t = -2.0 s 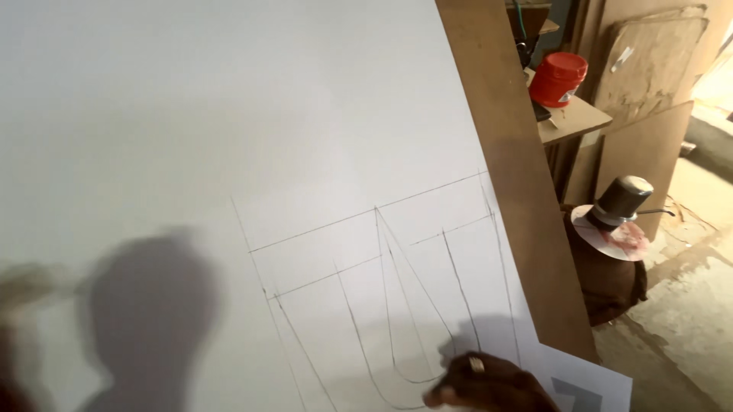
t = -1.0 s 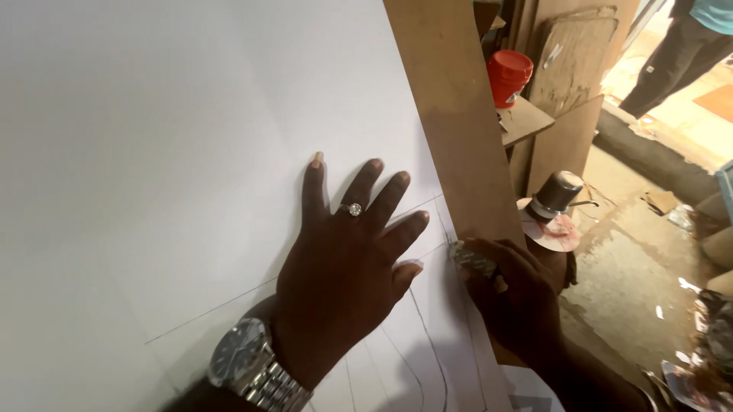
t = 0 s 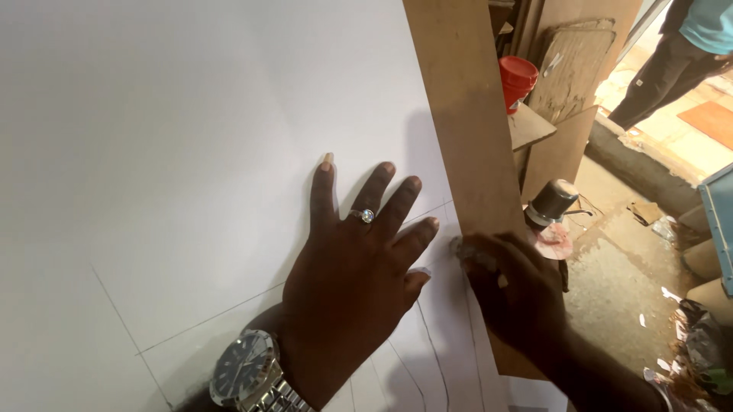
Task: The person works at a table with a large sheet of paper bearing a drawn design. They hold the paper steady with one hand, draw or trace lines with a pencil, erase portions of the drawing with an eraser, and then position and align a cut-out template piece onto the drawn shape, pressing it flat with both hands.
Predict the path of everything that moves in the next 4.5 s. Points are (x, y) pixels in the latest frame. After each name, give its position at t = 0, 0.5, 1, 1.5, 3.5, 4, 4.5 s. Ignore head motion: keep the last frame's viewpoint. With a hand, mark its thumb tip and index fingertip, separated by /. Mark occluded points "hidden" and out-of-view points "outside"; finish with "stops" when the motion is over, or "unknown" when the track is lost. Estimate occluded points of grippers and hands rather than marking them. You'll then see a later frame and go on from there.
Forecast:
small eraser in a patterned sleeve: (471, 253) (474, 244) (464, 225) (467, 213) hidden hidden hidden
right hand: (469, 256)/(468, 235) (466, 251)/(465, 233) (466, 234)/(464, 214) (469, 228)/(466, 206) unknown

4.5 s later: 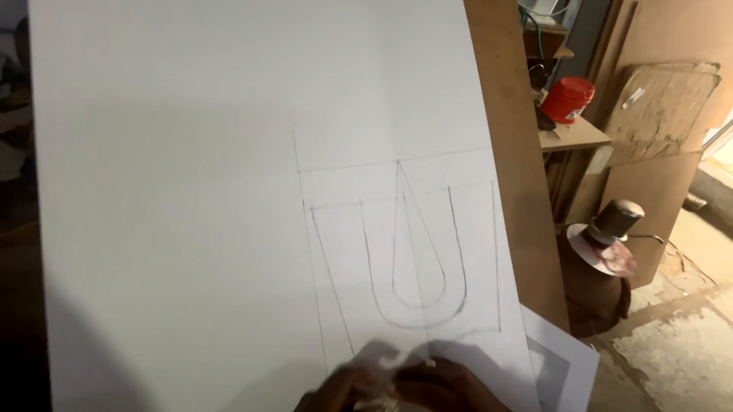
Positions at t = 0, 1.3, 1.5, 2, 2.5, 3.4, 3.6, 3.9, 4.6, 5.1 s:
small eraser in a patterned sleeve: hidden (432, 217) (428, 206) (416, 180) (409, 162) (430, 142) (421, 222) (411, 271) (413, 297) (413, 307)

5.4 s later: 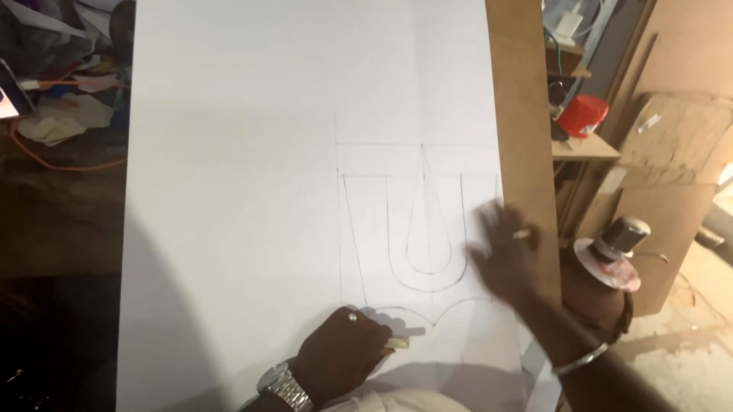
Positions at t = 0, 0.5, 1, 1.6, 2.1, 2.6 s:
small eraser in a patterned sleeve: (396, 342) (405, 305) (412, 271) (428, 275) (458, 355) (409, 362)
left hand: (391, 356)/(385, 346) (389, 342)/(384, 330) (388, 342)/(383, 302) (387, 343)/(382, 303) (383, 335)/(371, 331) (401, 377)/(404, 350)
right hand: (464, 254)/(474, 216) (392, 351)/(388, 329) (411, 279)/(413, 262) (424, 283)/(425, 268) (457, 365)/(455, 344) (413, 375)/(414, 347)

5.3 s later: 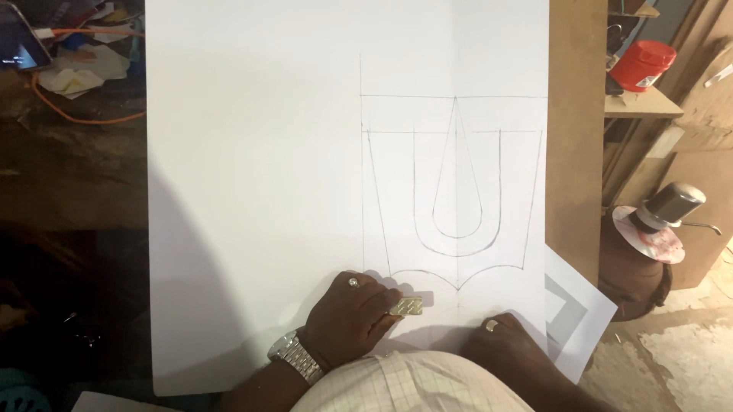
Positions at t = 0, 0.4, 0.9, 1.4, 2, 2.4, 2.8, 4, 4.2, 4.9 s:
small eraser in a patterned sleeve: (405, 307) (405, 304) (405, 304) (404, 303) (403, 302) (405, 303) (403, 304) (400, 307) (393, 309) (344, 349)
red pencil: hidden (474, 334) (480, 302) (516, 322) (528, 316) (510, 306) (566, 274) (584, 247) (591, 217) (623, 181)
large white paper sheet with a drawn design: (347, 140) (347, 140) (347, 140) (347, 140) (347, 140) (347, 140) (347, 140) (351, 126) (353, 112) (371, 93)
left hand: (397, 320)/(400, 295) (399, 319)/(400, 291) (398, 317)/(398, 293) (398, 318)/(397, 293) (395, 316)/(396, 292) (396, 316)/(398, 292) (395, 318)/(397, 293) (390, 320)/(392, 295) (384, 326)/(387, 299) (342, 352)/(342, 326)
right hand: (472, 408)/(467, 392) (487, 351)/(487, 340) (503, 333)/(491, 325) (519, 332)/(518, 319) (513, 322)/(514, 313) (499, 318)/(495, 304) (536, 284)/(549, 259) (562, 265)/(552, 250) (564, 229)/(584, 221) (591, 196)/(615, 183)

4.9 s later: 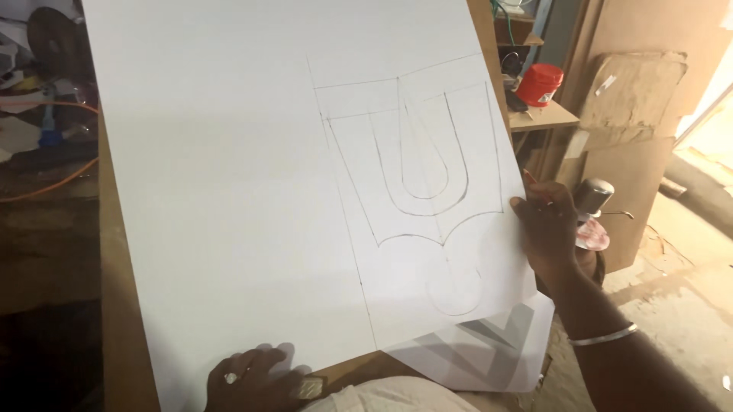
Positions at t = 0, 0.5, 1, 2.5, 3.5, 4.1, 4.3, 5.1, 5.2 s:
small eraser in a patterned sleeve: (307, 388) (311, 349) (383, 318) (439, 280) (436, 283) (434, 293) (433, 317) (433, 306) (432, 320)
large white paper sheet with a drawn design: (304, 132) (301, 148) stops
left hand: (305, 391)/(303, 364) (304, 360)/(298, 336) (375, 332)/(370, 304) (386, 334)/(389, 271) stops
right hand: (514, 203)/(531, 191) (441, 299)/(442, 268) (399, 347)/(393, 306) (436, 287)/(435, 272) (432, 292)/(433, 276) (431, 298)/(429, 283) (431, 319)/(428, 302) (430, 314)/(427, 297) (430, 323)/(428, 304)

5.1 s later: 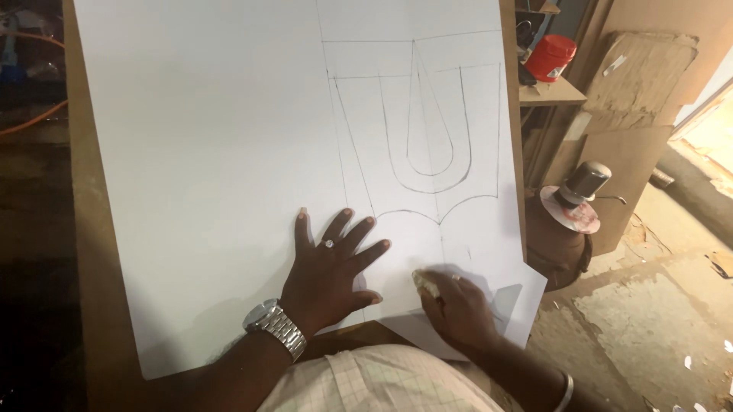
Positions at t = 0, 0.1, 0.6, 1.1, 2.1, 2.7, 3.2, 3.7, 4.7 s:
small eraser in a patterned sleeve: (426, 283) (424, 297) (428, 263) (430, 262) (438, 287) (449, 278) (434, 275) (434, 276) (471, 280)
right hand: (423, 291)/(421, 274) (423, 300)/(421, 281) (425, 263)/(430, 249) (429, 262)/(435, 249) (433, 292)/(428, 279) (444, 286)/(442, 270) (437, 282)/(431, 267) (434, 282)/(431, 268) (469, 282)/(471, 268)

